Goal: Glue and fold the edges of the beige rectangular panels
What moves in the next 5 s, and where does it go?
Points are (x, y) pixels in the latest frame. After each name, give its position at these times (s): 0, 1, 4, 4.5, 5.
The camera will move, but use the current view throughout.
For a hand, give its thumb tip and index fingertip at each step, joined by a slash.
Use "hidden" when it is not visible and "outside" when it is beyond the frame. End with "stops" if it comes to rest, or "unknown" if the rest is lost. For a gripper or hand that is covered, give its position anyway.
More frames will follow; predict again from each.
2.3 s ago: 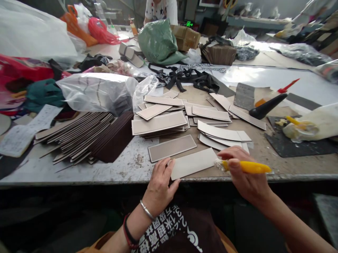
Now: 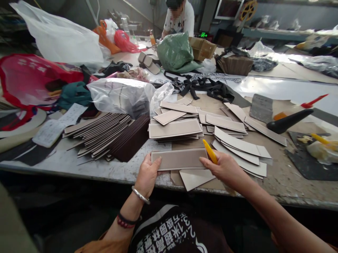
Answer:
yellow-handled glue brush: (215, 160) (219, 160) hidden outside outside

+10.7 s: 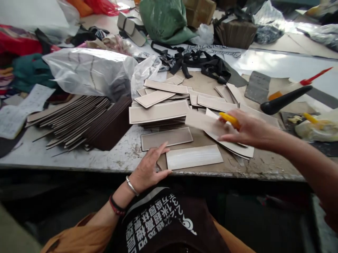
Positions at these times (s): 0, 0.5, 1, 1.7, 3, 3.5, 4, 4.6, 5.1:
yellow-handled glue brush: (232, 121) (206, 155) (202, 155) (200, 154) (227, 159) (236, 154) (239, 164) (238, 163) (240, 167)
beige bordered rectangular panel: (209, 125) (190, 159) (189, 158) (189, 158) (192, 160) (193, 159) (193, 159) (194, 159) (198, 159)
left hand: (169, 168)/(168, 142) (168, 170)/(167, 142) (168, 170)/(168, 145) (169, 170)/(173, 160) (169, 170)/(176, 160) (169, 169)/(177, 160) (169, 169)/(176, 159) (169, 169)/(175, 159) (170, 171)/(174, 153)
right hand: (218, 138)/(222, 124) (203, 165)/(197, 153) (203, 165)/(196, 153) (204, 166)/(197, 152) (219, 162)/(214, 151) (225, 155)/(225, 155) (218, 156)/(222, 159) (216, 154)/(224, 159) (219, 157)/(227, 162)

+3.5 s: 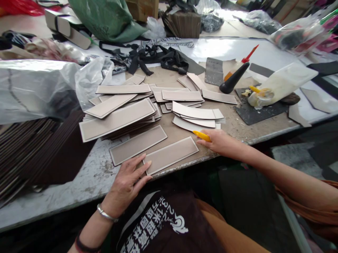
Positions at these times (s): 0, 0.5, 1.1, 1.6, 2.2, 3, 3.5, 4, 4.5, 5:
yellow-handled glue brush: (206, 138) (210, 146) (208, 145) (210, 149) (199, 159) (172, 169) (155, 176) (149, 180) (150, 181) (144, 186)
beige bordered rectangular panel: (171, 155) (171, 155) (171, 155) (173, 155) (150, 157) (91, 182) (96, 181) (75, 188) (92, 186) (88, 186)
left hand: (148, 174)/(152, 163) (147, 174)/(151, 163) (147, 174)/(151, 162) (148, 177)/(147, 158) (155, 178)/(159, 154) (21, 189)/(66, 156) (14, 186)/(55, 164) (22, 180)/(48, 169) (49, 172)/(61, 167) (63, 170)/(74, 162)
right hand: (197, 141)/(198, 142) (192, 145)/(196, 146) (189, 144)/(198, 145) (190, 146)/(200, 147) (180, 149)/(194, 160) unknown

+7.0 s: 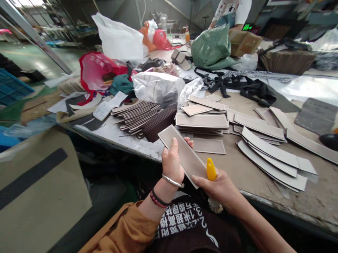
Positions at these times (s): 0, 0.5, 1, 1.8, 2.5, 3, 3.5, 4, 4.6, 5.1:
yellow-handled glue brush: (213, 184) (208, 177) (226, 153) (220, 148) (244, 158) (240, 166) (218, 171) (226, 159) (217, 158) (244, 167)
beige bordered rectangular panel: (183, 155) (181, 154) (178, 159) (187, 180) (204, 156) (198, 154) (182, 146) (183, 152) (200, 170) (204, 170)
left hand: (177, 136)/(184, 138) (173, 131)/(177, 129) (181, 136)/(185, 142) (211, 164)/(208, 169) (180, 164)/(186, 158) (173, 150)/(176, 149) (178, 136)/(186, 133) (188, 141)/(190, 141) (213, 164)/(210, 160) (220, 181)/(219, 184)
right hand: (192, 176)/(196, 178) (189, 173)/(188, 175) (208, 149)/(208, 155) (205, 148)/(211, 158) (228, 144)/(234, 154) (220, 152)/(228, 159) (202, 155)/(202, 163) (210, 154)/(207, 159) (207, 153)/(203, 160) (226, 154)/(229, 166)

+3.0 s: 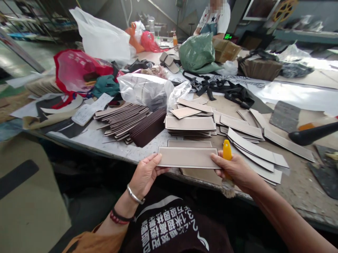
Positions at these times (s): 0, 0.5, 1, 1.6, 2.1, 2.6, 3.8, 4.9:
yellow-handled glue brush: (228, 167) (208, 175) (214, 162) (207, 161) (231, 168) (239, 178) (244, 185) (336, 183)
beige bordered rectangular panel: (189, 157) (172, 151) (173, 157) (190, 175) (194, 175) (204, 158) (202, 164) (266, 146)
left hand: (163, 155)/(167, 154) (167, 140)/(176, 137) (178, 146)/(180, 145) (203, 167)/(200, 163) (210, 184)/(209, 187) (190, 152)/(190, 145) (223, 196)/(214, 167) (191, 166)/(194, 150)
right hand: (209, 155)/(217, 161) (192, 159)/(192, 167) (199, 158)/(197, 163) (196, 157)/(193, 163) (214, 157)/(217, 168) (223, 159)/(228, 164) (221, 173)/(227, 176) (301, 161)/(309, 165)

